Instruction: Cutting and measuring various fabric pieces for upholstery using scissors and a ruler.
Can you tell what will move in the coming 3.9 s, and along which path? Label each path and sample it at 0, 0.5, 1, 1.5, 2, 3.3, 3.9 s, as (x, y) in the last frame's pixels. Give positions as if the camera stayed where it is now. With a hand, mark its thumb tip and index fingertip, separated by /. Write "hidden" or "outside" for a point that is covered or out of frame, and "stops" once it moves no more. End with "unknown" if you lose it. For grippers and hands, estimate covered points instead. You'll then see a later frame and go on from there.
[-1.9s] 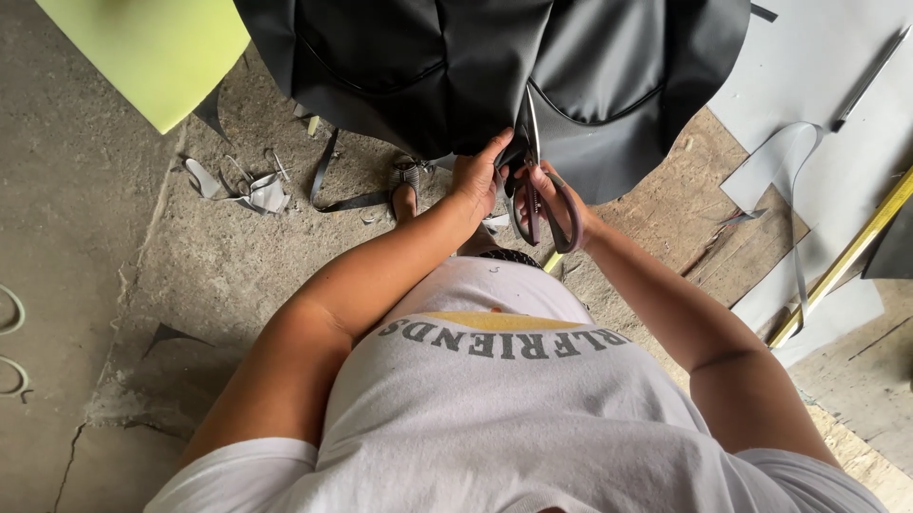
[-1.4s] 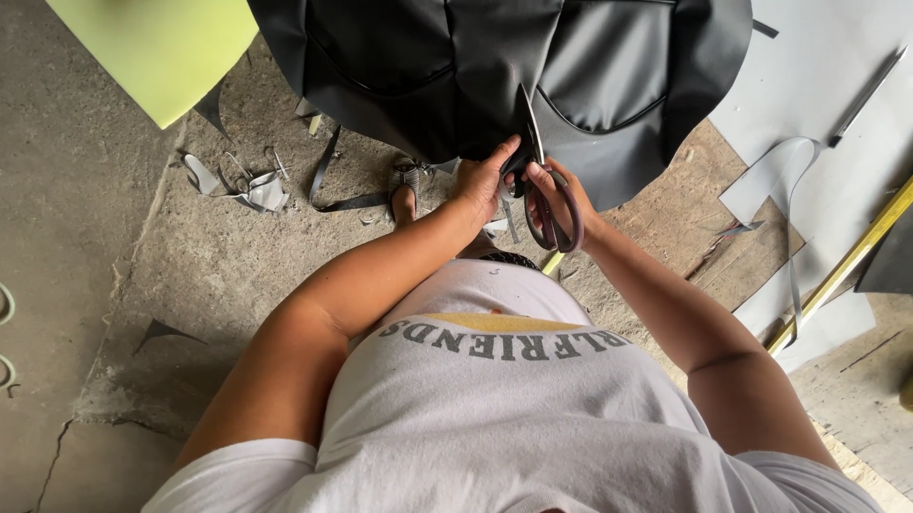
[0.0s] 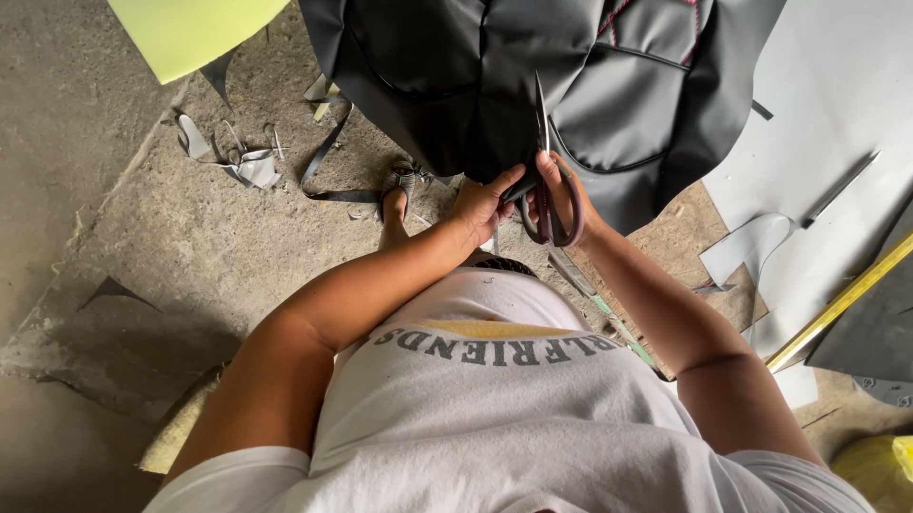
large scissors with maroon handles: (546, 164) (552, 149) (578, 137) (603, 103) (619, 123) (383, 239) (361, 215)
black leather seat cover with red stitching: (542, 83) (550, 75) (557, 62) (564, 55) (572, 58) (572, 58) (421, 5)
left hand: (530, 162)/(511, 173) (524, 164)/(506, 177) (522, 167)/(504, 178) (520, 169)/(498, 178) (431, 192)/(413, 171) (355, 140)/(380, 137) (360, 169)/(381, 159)
right hand: (540, 154)/(532, 173) (545, 138)/(535, 163) (558, 137)/(567, 157) (576, 127)/(594, 128) (598, 143)/(605, 135) (373, 210)/(400, 217) (350, 189)/(378, 185)

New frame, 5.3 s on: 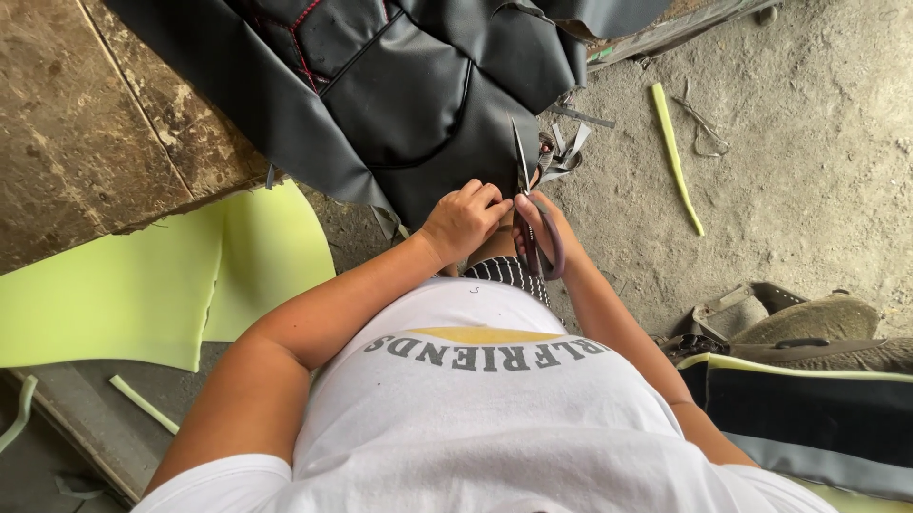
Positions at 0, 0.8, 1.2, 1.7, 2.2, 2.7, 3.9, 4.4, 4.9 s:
large scissors with maroon handles: (529, 202) (522, 145) (517, 130) (516, 124) (507, 86) (501, 91) (541, 140) (621, 60) (543, 102)
black leather seat cover with red stitching: (385, 86) (393, 69) (392, 64) (387, 53) (385, 48) (386, 49) (482, 29) outside outside
left hand: (497, 213)/(504, 207) (496, 215)/(497, 214) (492, 214)/(499, 215) (484, 213)/(495, 214) (479, 217)/(491, 217) (476, 217)/(489, 217) (501, 205)/(500, 203) (509, 182)/(502, 194) (521, 186)/(507, 199)
right hand: (519, 196)/(512, 213) (504, 137)/(506, 158) (501, 122)/(504, 146) (498, 116)/(506, 145) (489, 71)/(490, 104) (486, 69)/(479, 85) (524, 180)/(515, 153) (627, 98)/(597, 90) (573, 123)/(539, 128)

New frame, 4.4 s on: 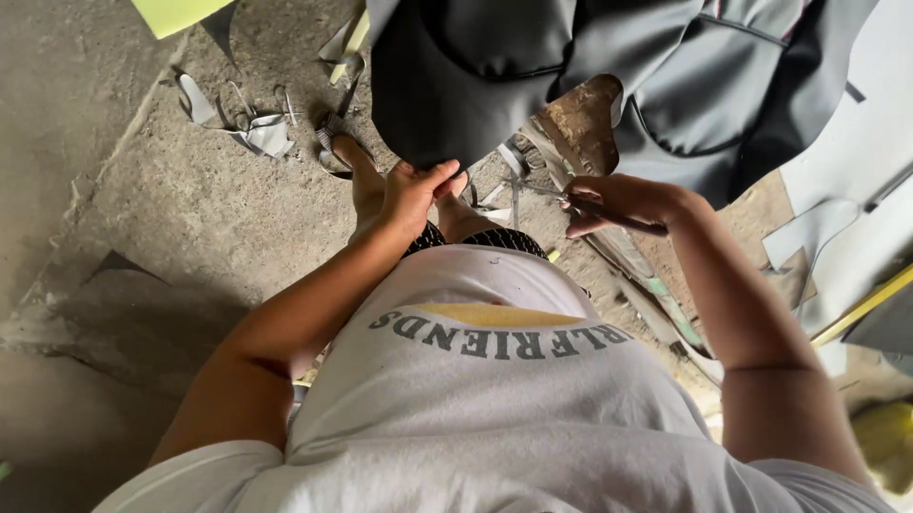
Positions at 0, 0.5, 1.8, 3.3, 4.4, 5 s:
large scissors with maroon handles: (599, 212) (551, 159) (505, 187) (418, 196) (541, 248) (637, 282)
black leather seat cover with red stitching: (621, 64) (659, 27) (664, 37) (596, 85) outside outside
left hand: (461, 161)/(444, 160) (464, 174)/(444, 166) (461, 189)/(443, 183) (393, 234)/(387, 211) (432, 235)/(438, 226) (599, 197)/(629, 210)
right hand: (572, 233)/(568, 205) (542, 195)/(524, 167) (487, 211)/(497, 196) (384, 178)/(403, 201) (538, 229)/(530, 234) (652, 272)/(624, 266)

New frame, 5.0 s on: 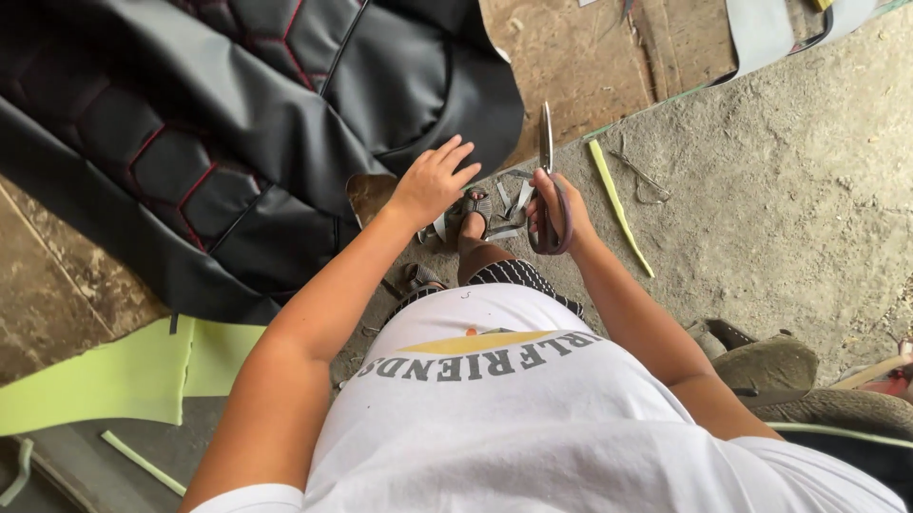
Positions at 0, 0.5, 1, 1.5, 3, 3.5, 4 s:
large scissors with maroon handles: (548, 182) (534, 166) (536, 160) (548, 170) (506, 210) (582, 209) (604, 233)
black leather seat cover with red stitching: (242, 121) (228, 114) (229, 125) (240, 110) (195, 61) (201, 36) (208, 5)
left hand: (461, 184)/(476, 166) (465, 176)/(460, 179) (464, 178)/(459, 184) (502, 158)/(510, 145) (482, 146)/(480, 147) unknown
right hand: (538, 169)/(531, 185) (522, 155)/(519, 172) (527, 144)/(523, 167) (536, 160)/(531, 171) (477, 219)/(505, 197) (551, 198)/(572, 196) (582, 225)/(594, 224)

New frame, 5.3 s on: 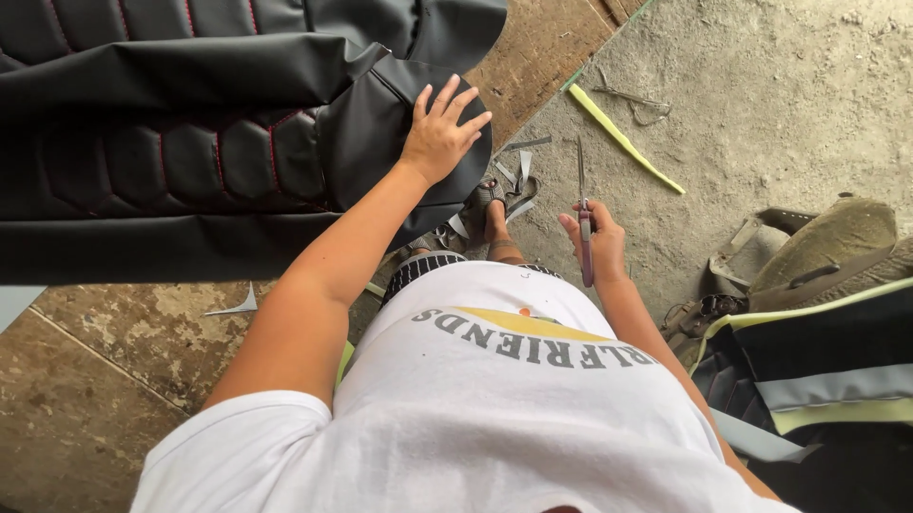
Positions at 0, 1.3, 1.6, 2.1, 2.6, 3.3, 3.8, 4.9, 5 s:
large scissors with maroon handles: (583, 217) (542, 194) (546, 202) (602, 237) (575, 260) (332, 208) hidden outside outside
black leather seat cover with red stitching: (235, 128) (205, 148) (212, 136) (299, 123) (234, 129) (90, 238) hidden outside outside
thin grey fabric strip: hidden hidden hidden hidden hidden hidden (183, 106) (168, 91) (168, 95)
left hand: (476, 131)/(489, 116) (493, 156)/(496, 149) (495, 163)/(500, 154) (388, 97)/(386, 39) (286, 108)/(270, 90) (230, 262)/(207, 258) (337, 140)/(338, 129) (260, 104)/(245, 107) (258, 119)/(252, 115)
right hand: (561, 215)/(573, 212) (523, 216)/(542, 176) (523, 224)/(543, 190) (571, 233)/(598, 223) (548, 251)/(570, 230) (331, 211)/(314, 162) unknown

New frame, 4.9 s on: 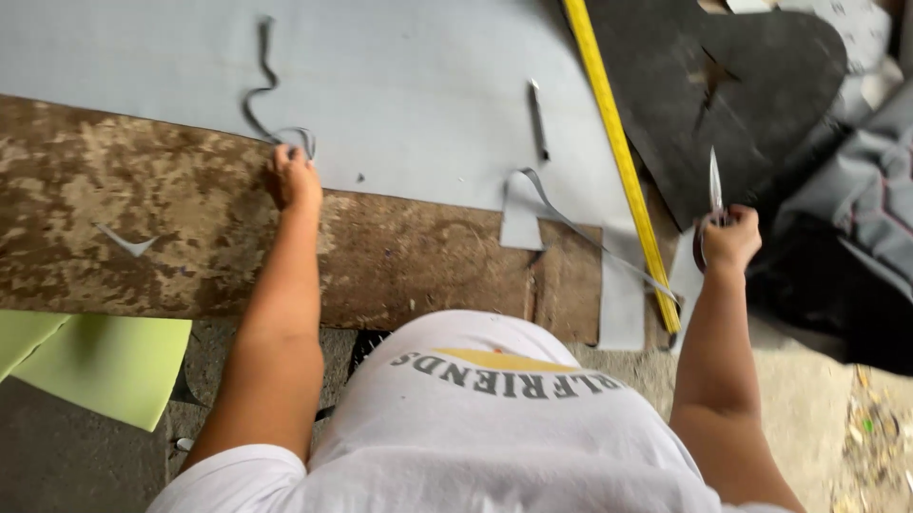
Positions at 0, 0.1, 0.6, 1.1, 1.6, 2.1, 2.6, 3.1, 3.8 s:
long yellow ruler: (611, 121) (611, 121) (544, 41) (330, 146) (372, 148) (339, 179) (328, 188) (307, 167) (369, 162)
black and silver pen: (538, 120) (538, 120) (538, 120) (538, 120) (538, 120) (538, 120) (538, 120) (538, 120) (637, 129)
thin grey fabric strip: (260, 94) (258, 95) (185, 154) (92, 243) (98, 248) stops
black sheet with star cutout: (706, 93) (706, 93) (706, 93) (706, 93) (706, 93) (706, 93) (674, 7) (741, 45) (741, 45)
left hand: (303, 154)/(293, 146) (293, 159)/(292, 153) (99, 212)/(94, 199) (221, 215)/(197, 196) (393, 176)/(378, 142) (371, 197)/(345, 172) (324, 206)/(282, 193) (342, 173)/(302, 160) (359, 162)/(304, 145)
right hand: (702, 214)/(730, 208) (693, 219)/(723, 215) (619, 192)/(629, 198) (503, 175)/(503, 151) (511, 262)/(504, 251) (657, 178)/(673, 145) (727, 119)/(729, 101) (547, 146)/(570, 158) (638, 137)/(646, 143)

